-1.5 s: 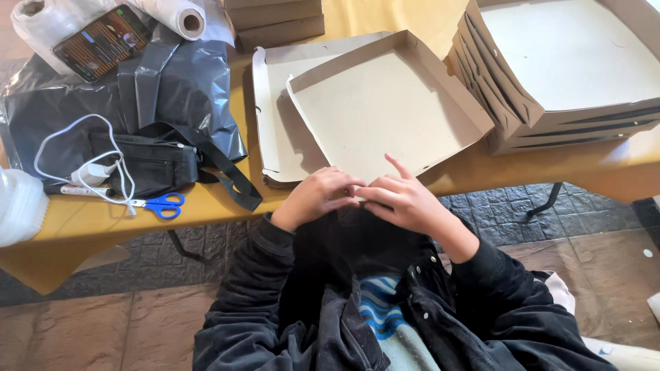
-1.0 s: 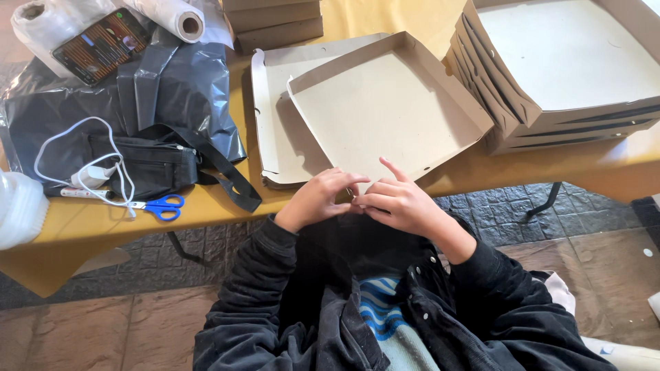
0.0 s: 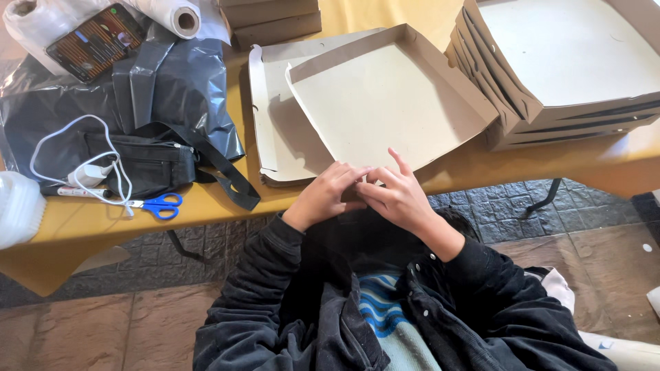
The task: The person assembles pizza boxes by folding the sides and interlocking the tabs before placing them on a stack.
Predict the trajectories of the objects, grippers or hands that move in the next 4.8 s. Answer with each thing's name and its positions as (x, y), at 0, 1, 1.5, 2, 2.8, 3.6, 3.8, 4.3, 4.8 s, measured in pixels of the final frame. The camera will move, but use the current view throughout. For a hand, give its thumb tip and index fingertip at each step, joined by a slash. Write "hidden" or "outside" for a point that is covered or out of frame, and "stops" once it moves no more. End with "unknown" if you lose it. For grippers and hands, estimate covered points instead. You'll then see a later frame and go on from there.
cardboard pizza box tray: (388, 108) (363, 114) (372, 114) (380, 115) (380, 114) (382, 112) (379, 109) (351, 105) (374, 87)
left hand: (367, 210)/(373, 171) (296, 169)/(296, 165) (330, 197)/(332, 193) (361, 208)/(358, 183) (366, 212)/(364, 182) (363, 206)/(363, 178) (362, 200)/(359, 184) (336, 189)/(332, 177) (355, 199)/(354, 194)
right hand: (358, 192)/(361, 189) (424, 187)/(425, 181) (432, 165)/(429, 155) (365, 201)/(358, 193) (365, 204)/(360, 201) (360, 195)/(356, 186) (367, 190)/(364, 176) (456, 138)/(471, 105) (475, 133)/(514, 90)

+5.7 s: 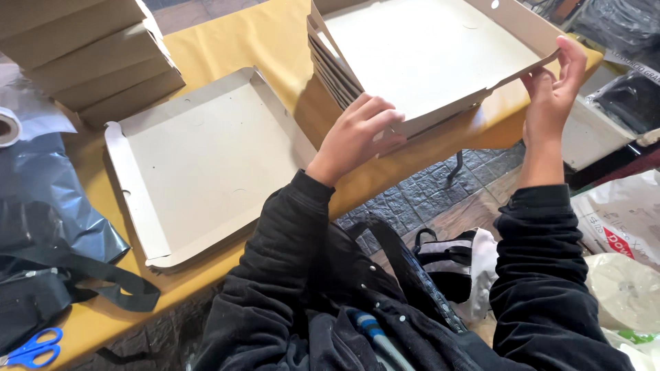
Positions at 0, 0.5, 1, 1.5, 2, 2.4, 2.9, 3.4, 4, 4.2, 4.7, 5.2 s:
cardboard pizza box tray: (423, 52) (411, 48) (407, 43) (411, 45) stops
cardboard pizza box tray: (206, 165) (206, 165) (206, 165) (206, 165) (206, 165) (213, 168) (212, 167) (210, 165) (209, 164) (206, 162) (201, 163) (190, 166)
left hand: (406, 136)/(401, 123) (400, 120)/(395, 105) (394, 112)/(399, 85) (375, 134)/(368, 86) (304, 189)/(302, 175) (244, 230)/(240, 214) (233, 232)/(233, 224) (221, 218)/(219, 216) (230, 218)/(228, 218) (232, 220)/(230, 220) (197, 248)/(194, 240) (176, 255)/(184, 249)
right hand: (541, 78)/(559, 42) (519, 50)/(529, 22) (515, 48)/(526, 19) (504, 61)/(512, 46) (432, 97)/(436, 94) (355, 132)/(352, 126) (327, 171)/(318, 159) (329, 161)/(321, 155) (314, 159)/(315, 149) (309, 167)/(311, 154) (315, 165)/(314, 157) (321, 159)/(316, 152)

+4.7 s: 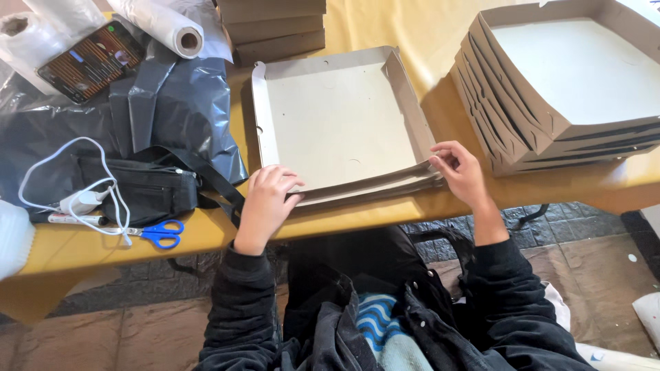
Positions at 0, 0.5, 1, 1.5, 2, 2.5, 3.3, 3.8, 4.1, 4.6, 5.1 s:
cardboard pizza box tray: (338, 122) (334, 121) (348, 120) (369, 104) (372, 98) (369, 104) (375, 128) (373, 135) stops
left hand: (303, 195)/(302, 187) (289, 194)/(298, 192) (360, 220)/(360, 218) (391, 192)/(396, 178) (386, 200)/(392, 182) (383, 198)/(389, 175) (295, 186)/(299, 186) (355, 230)/(352, 218) (357, 226)/(359, 217) (351, 220)/(354, 215) (354, 209)/(362, 207)
right hand: (430, 158)/(431, 150) (442, 154)/(439, 146) (447, 141)/(461, 119) (407, 190)/(402, 175) (399, 190)/(391, 188) (390, 186)/(388, 184) (427, 197)/(427, 190) (417, 184)/(413, 173) (368, 222)/(369, 210) (361, 225)/(364, 225) (364, 227)/(365, 226)

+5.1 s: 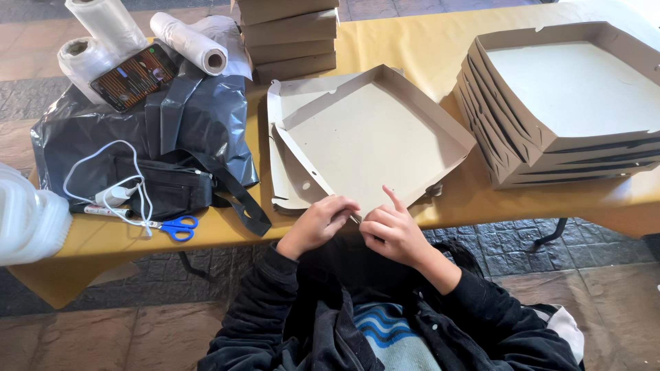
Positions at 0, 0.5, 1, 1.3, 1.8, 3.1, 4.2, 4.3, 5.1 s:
left hand: (353, 214)/(359, 212) (349, 216)/(363, 215) (336, 206)/(346, 204) (336, 209)/(350, 209) (319, 200)/(323, 198) (353, 222)/(364, 222) (340, 215)/(360, 201) (334, 210)/(350, 198) (309, 195)/(315, 180)
right hand: (361, 230)/(362, 230) (355, 224)/(358, 218) (367, 222)/(361, 218) (368, 225)/(364, 220) (394, 233)/(390, 225) (376, 227)/(371, 225) (354, 233)/(359, 214) (357, 232)/(363, 217) (411, 219)/(414, 215)

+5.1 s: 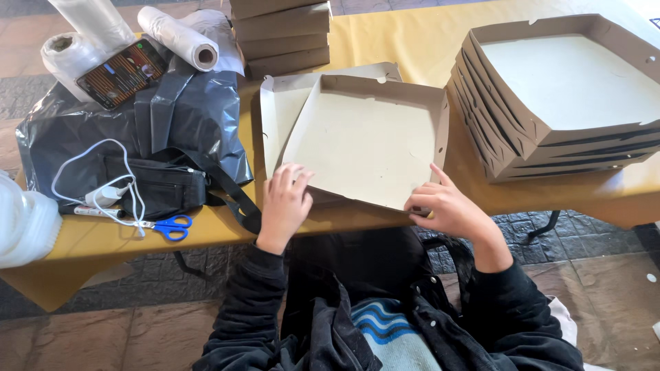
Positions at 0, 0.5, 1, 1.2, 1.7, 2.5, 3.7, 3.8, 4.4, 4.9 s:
cardboard pizza box tray: (367, 142) (368, 135) (393, 124) (398, 121) (465, 91) (592, 43) (584, 74) stops
cardboard pizza box tray: (284, 113) (284, 113) (284, 113) (284, 113) (284, 113) (284, 113) (284, 113) (284, 113) (360, 126) (361, 121)
left hand: (306, 192)/(311, 177) (306, 196)/(300, 189) (325, 199)/(314, 191) (331, 205)/(319, 194) (396, 187)/(392, 178) (535, 98)/(571, 89) (483, 159)/(496, 142) (463, 171)/(473, 153) (365, 203)/(371, 192) (361, 183)/(359, 184)
right hand: (409, 215)/(411, 210) (438, 188)/(437, 180) (469, 173)/(467, 169) (483, 170)/(478, 169) (587, 138)/(593, 132) outside outside (657, 101)/(659, 74) (463, 170)/(456, 163) (439, 176)/(435, 166)

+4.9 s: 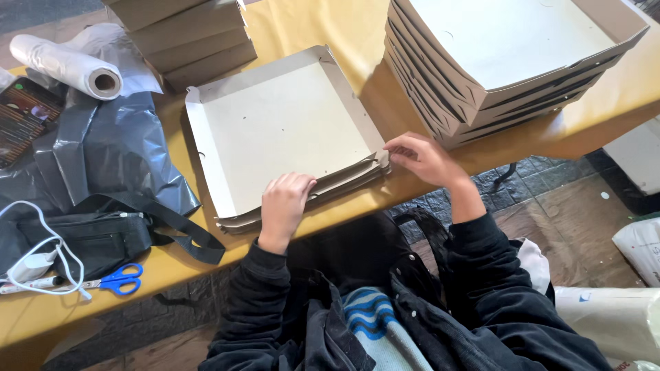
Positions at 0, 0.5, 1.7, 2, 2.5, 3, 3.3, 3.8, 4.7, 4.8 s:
cardboard pizza box tray: (284, 132) (285, 129) (286, 130) (290, 132) (293, 140) (294, 134) (293, 132) (295, 133) (323, 135) (317, 132)
left hand: (315, 183)/(314, 183) (321, 180)/(320, 180) (260, 215)/(269, 210) (284, 212)/(288, 205) (315, 231)/(322, 218) (322, 215)/(323, 209) (300, 210)/(307, 203) (296, 205)/(303, 198) (263, 210)/(263, 207) (269, 212)/(269, 211)
right hand: (391, 159)/(385, 148) (380, 143)/(379, 139) (382, 144)/(385, 132) (394, 136)/(395, 126) (380, 147)/(383, 124) (331, 225)/(322, 221) (325, 224)/(317, 219) (324, 219)/(313, 208) (398, 190)/(394, 184) (398, 179)/(394, 171)

